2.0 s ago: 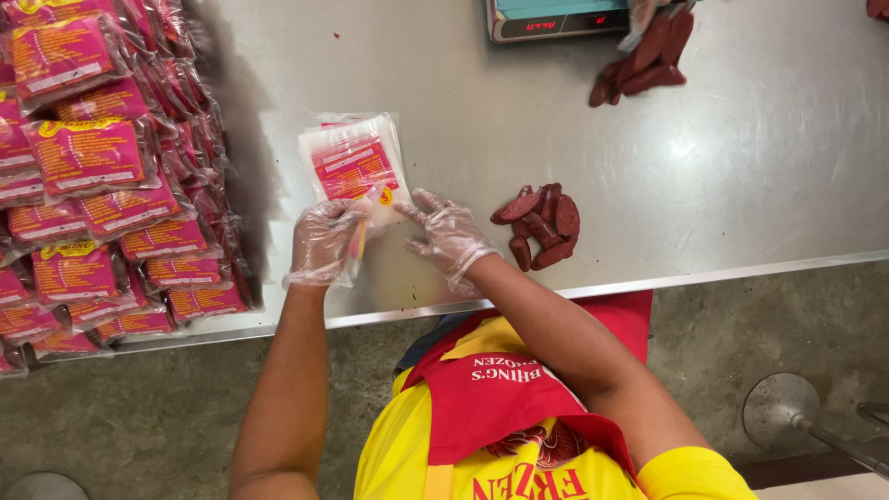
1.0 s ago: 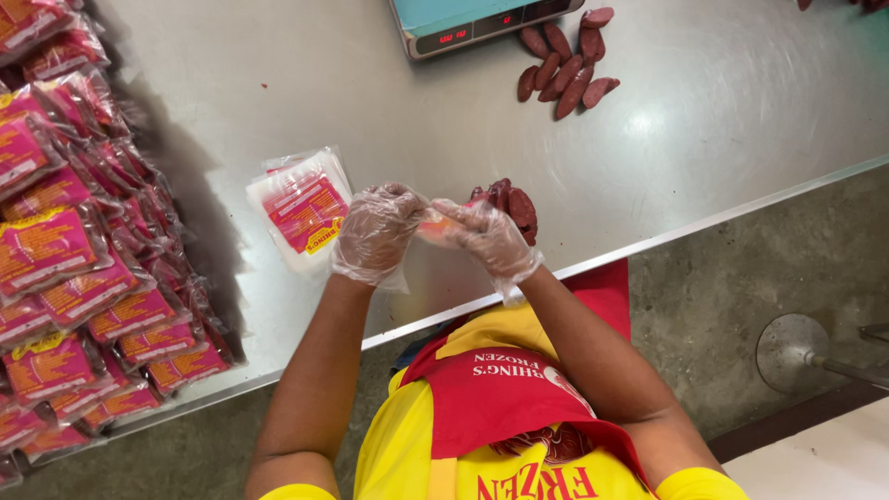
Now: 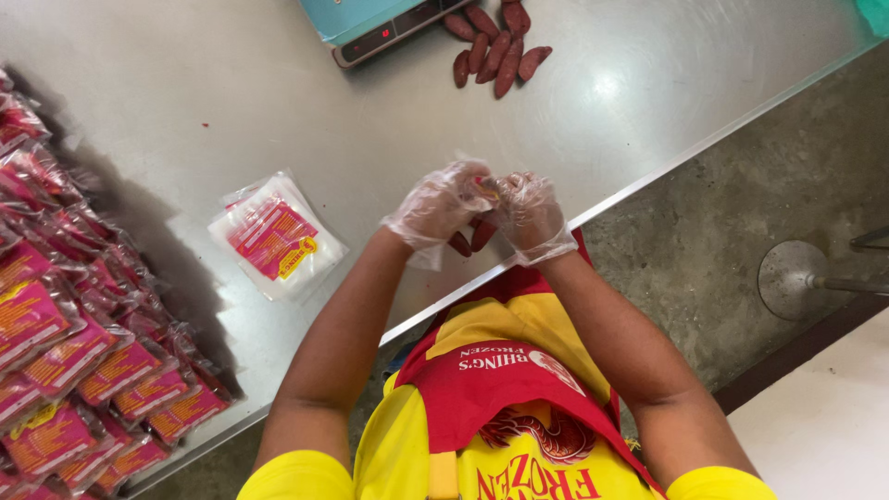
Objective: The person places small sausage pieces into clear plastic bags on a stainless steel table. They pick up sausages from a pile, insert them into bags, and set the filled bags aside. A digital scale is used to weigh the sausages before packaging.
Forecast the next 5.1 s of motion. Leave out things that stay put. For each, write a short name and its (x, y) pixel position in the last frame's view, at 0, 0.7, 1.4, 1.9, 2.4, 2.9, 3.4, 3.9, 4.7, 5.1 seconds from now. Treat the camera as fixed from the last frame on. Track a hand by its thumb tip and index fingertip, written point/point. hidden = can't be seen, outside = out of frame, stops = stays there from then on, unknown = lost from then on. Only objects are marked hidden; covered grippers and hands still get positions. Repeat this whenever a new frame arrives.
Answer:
clear plastic bag with pink label: (486, 190) (563, 172) (551, 175) (536, 174) (539, 172) (539, 174) (534, 175) (535, 182) (536, 173) (526, 179)
red sausage slice: hidden (426, 206) (511, 229) hidden hidden hidden hidden hidden hidden hidden
red sausage slice: hidden (503, 173) (503, 173) (503, 173) (503, 173) (472, 202) (474, 197) (523, 237) hidden hidden
red sausage slice: hidden hidden hidden hidden hidden hidden hidden (438, 225) (429, 212) (425, 205)
left hand: (482, 209)/(484, 182) (439, 215)/(442, 224) (513, 226)/(516, 239) (496, 194)/(503, 188) (432, 222)/(448, 203) (443, 245)/(438, 208) (451, 207)/(440, 199) (490, 278)/(493, 277) (471, 209)/(463, 198) (454, 218)/(441, 209)
right hand: (485, 211)/(488, 188) (557, 196)/(548, 177) (527, 209)/(523, 181) (517, 200)/(512, 180) (534, 197)/(526, 166) (534, 198)/(532, 173) (530, 199)/(530, 175) (531, 202)/(530, 174) (527, 208)/(517, 182) (535, 213)/(528, 172)

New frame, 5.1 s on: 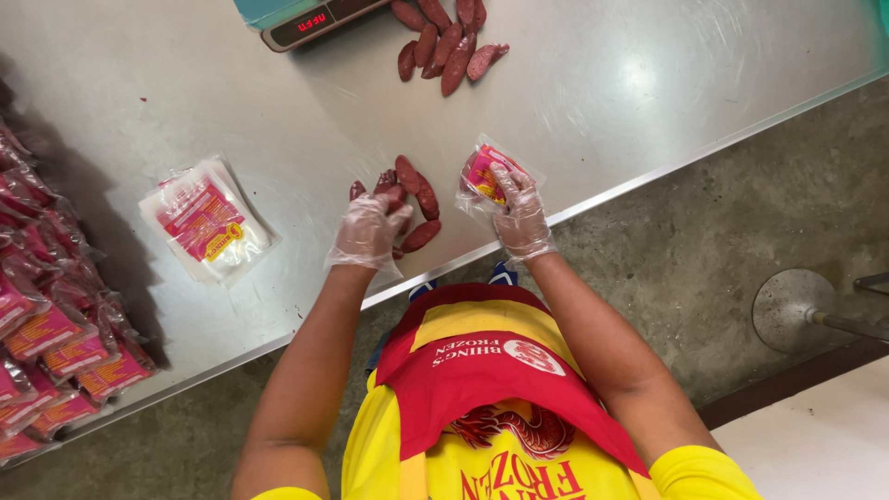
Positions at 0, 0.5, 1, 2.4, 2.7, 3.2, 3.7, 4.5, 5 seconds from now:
clear plastic bag with pink label: (492, 175) (497, 174) (498, 177) (485, 191) (482, 190) (484, 191) (495, 176) (479, 204) (507, 190)
red sausage slice: (394, 199) (404, 200) (435, 219) hidden hidden hidden hidden hidden hidden
red sausage slice: (426, 199) (426, 199) (426, 199) (430, 203) (432, 218) (469, 226) hidden hidden hidden
red sausage slice: (407, 174) (407, 174) (407, 174) (407, 174) (407, 174) (407, 174) (407, 174) (407, 174) (420, 188)
left hand: (410, 214)/(400, 205) (430, 239)/(419, 219) (441, 236)/(436, 218) (443, 259)/(443, 214) (445, 230)/(437, 223) (462, 233)/(457, 238) (472, 204)/(467, 207) (382, 213)/(367, 206) (418, 183)/(404, 186)
right hand: (503, 209)/(492, 168) (498, 206)/(491, 170) (501, 212)/(494, 172) (510, 200)/(501, 198) (508, 200)/(494, 194) (509, 182)/(494, 181) (467, 205)/(447, 189) (479, 155)/(473, 143) (502, 227)/(505, 195)

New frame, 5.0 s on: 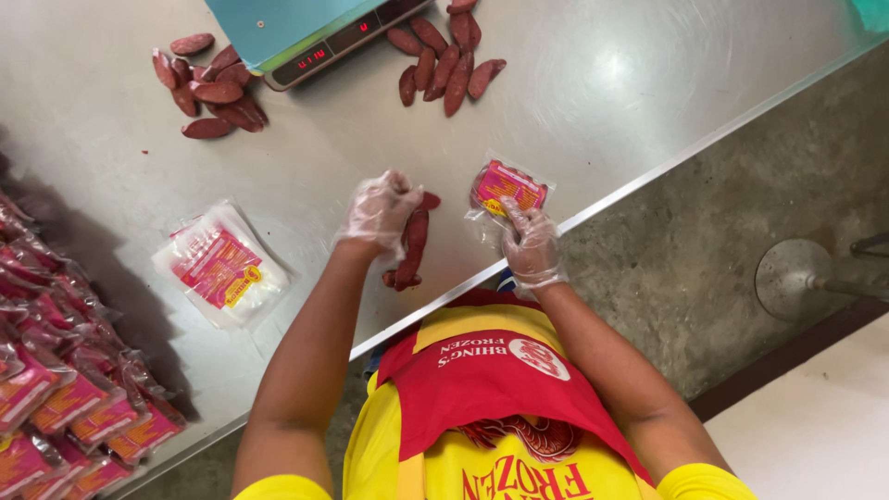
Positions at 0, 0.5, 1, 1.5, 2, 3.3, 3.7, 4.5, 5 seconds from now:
red sausage slice: (425, 200) (481, 211) hidden hidden hidden hidden hidden hidden hidden
red sausage slice: (387, 215) (387, 215) (387, 215) (387, 215) (387, 215) (425, 240) (499, 241) hidden hidden
red sausage slice: (373, 226) (373, 226) (373, 226) (373, 226) (373, 226) (373, 226) (373, 226) (392, 234) (422, 255)
left hand: (421, 195)/(407, 200) (476, 223)/(470, 223) (410, 246)/(405, 240) (390, 297)/(381, 279) (393, 291)/(397, 282) (417, 244)/(419, 242) (492, 245)/(501, 227) (404, 250)/(388, 227) (410, 255)/(411, 255)
right hand: (506, 230)/(505, 198) (492, 218)/(487, 197) (485, 228)/(487, 203) (488, 226)/(488, 210) (484, 225)/(482, 206) (514, 239)/(522, 207) (512, 243)/(512, 223) (508, 250)/(516, 220) (502, 236)/(509, 207)

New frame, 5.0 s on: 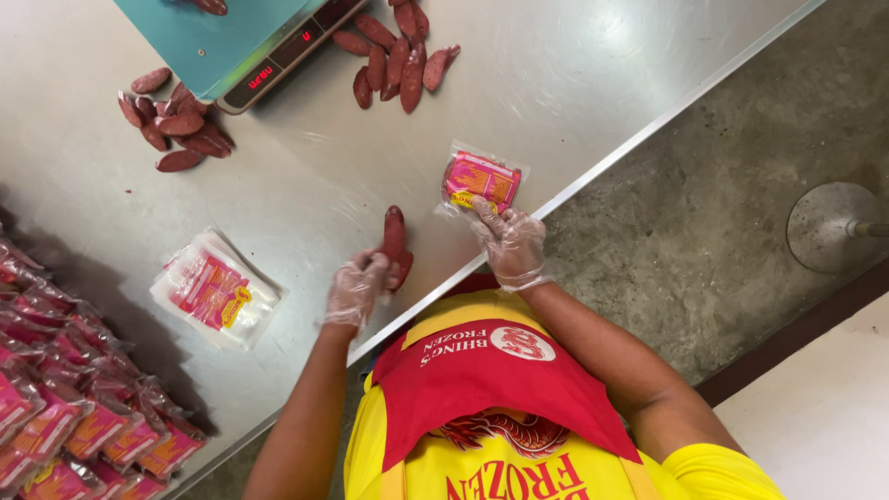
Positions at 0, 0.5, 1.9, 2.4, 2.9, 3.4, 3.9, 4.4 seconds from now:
red sausage slice: (388, 257) (467, 229) hidden hidden hidden hidden hidden hidden
red sausage slice: (394, 228) (394, 228) (398, 221) (432, 245) hidden hidden hidden hidden
red sausage slice: (401, 269) (401, 269) (401, 269) (401, 269) (401, 269) (413, 276) (460, 253) hidden
left hand: (385, 256)/(389, 255) (458, 239)/(461, 235) (422, 232)/(402, 219) (424, 255)/(431, 255) (488, 222)/(484, 228) (419, 294)/(416, 268) (453, 264)/(462, 251) (487, 224)/(489, 220)
right hand: (474, 227)/(476, 197) (484, 214)/(475, 192) (479, 230)/(480, 199) (484, 222)/(484, 203) (486, 226)/(481, 205) (504, 223)/(492, 183) (490, 235)/(486, 211) (483, 244)/(476, 220)

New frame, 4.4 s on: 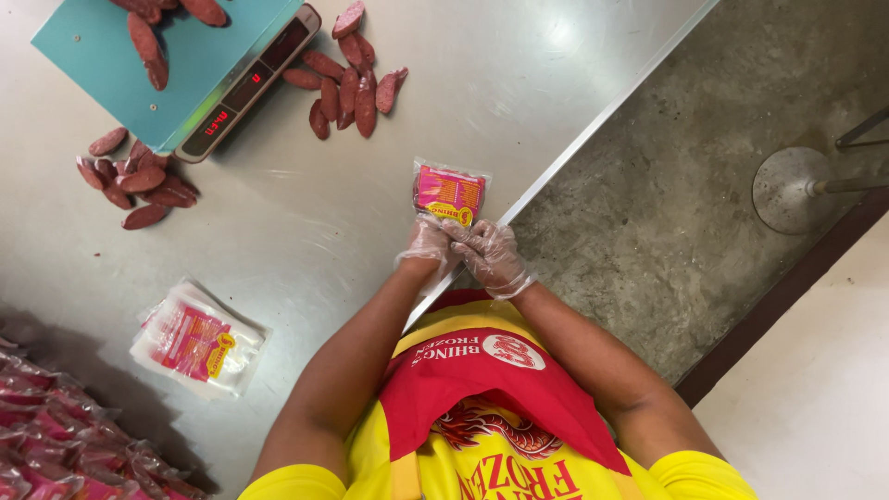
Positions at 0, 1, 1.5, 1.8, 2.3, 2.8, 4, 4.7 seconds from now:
clear plastic bag with pink label: (449, 196) (462, 190) (474, 213) (480, 212) (491, 223) (504, 266) (451, 247) (474, 224)
left hand: (462, 229)/(463, 225) (423, 217)/(432, 183) (446, 212)/(456, 206) (476, 229)/(469, 228) (460, 267)/(458, 266) (487, 237)/(496, 244) (430, 245)/(436, 248) (447, 243)/(448, 229)
right hand: (457, 247)/(447, 225) (476, 232)/(471, 217) (501, 208)/(498, 188) (518, 190)/(520, 174) (515, 198)/(470, 198) (502, 240)/(466, 255) (452, 237)/(444, 237) (462, 250)/(447, 225)

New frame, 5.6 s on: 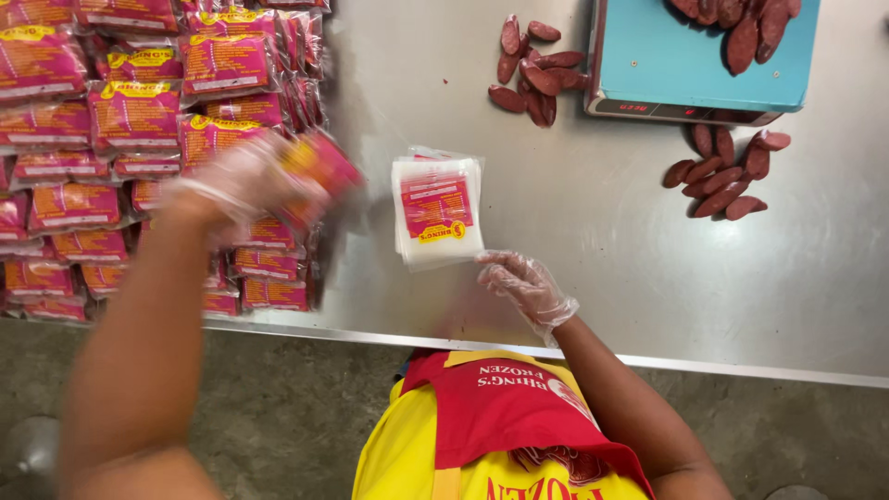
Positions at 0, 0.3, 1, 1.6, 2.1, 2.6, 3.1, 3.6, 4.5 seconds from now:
clear plastic bag with pink label: (317, 174) (207, 104) (188, 106) (188, 106) (188, 106) (188, 106) (188, 106) (188, 106) hidden
clear plastic bag with pink label: (438, 210) (438, 210) (438, 210) (438, 210) (438, 210) (438, 210) (405, 221) (477, 282) (581, 444)
bunch of sausage slices: (535, 75) (535, 75) (512, 49) (531, 230) (502, 280) (510, 320) stops
left hand: (321, 201)/(305, 170) (194, 102)/(174, 58) (526, 26)/(512, 15) (544, 216)/(544, 190) (513, 253)/(523, 241) (412, 246)/(404, 244) (402, 247)/(400, 244) (464, 280)/(462, 282) (583, 437)/(578, 429)
right hand: (495, 272)/(482, 262) (494, 258)/(493, 253) (486, 257)/(489, 247) (568, 231)/(572, 219) (507, 273)/(521, 240) (443, 274)/(442, 250) (431, 274)/(441, 234) (488, 297)/(505, 244) (582, 435)/(585, 412)

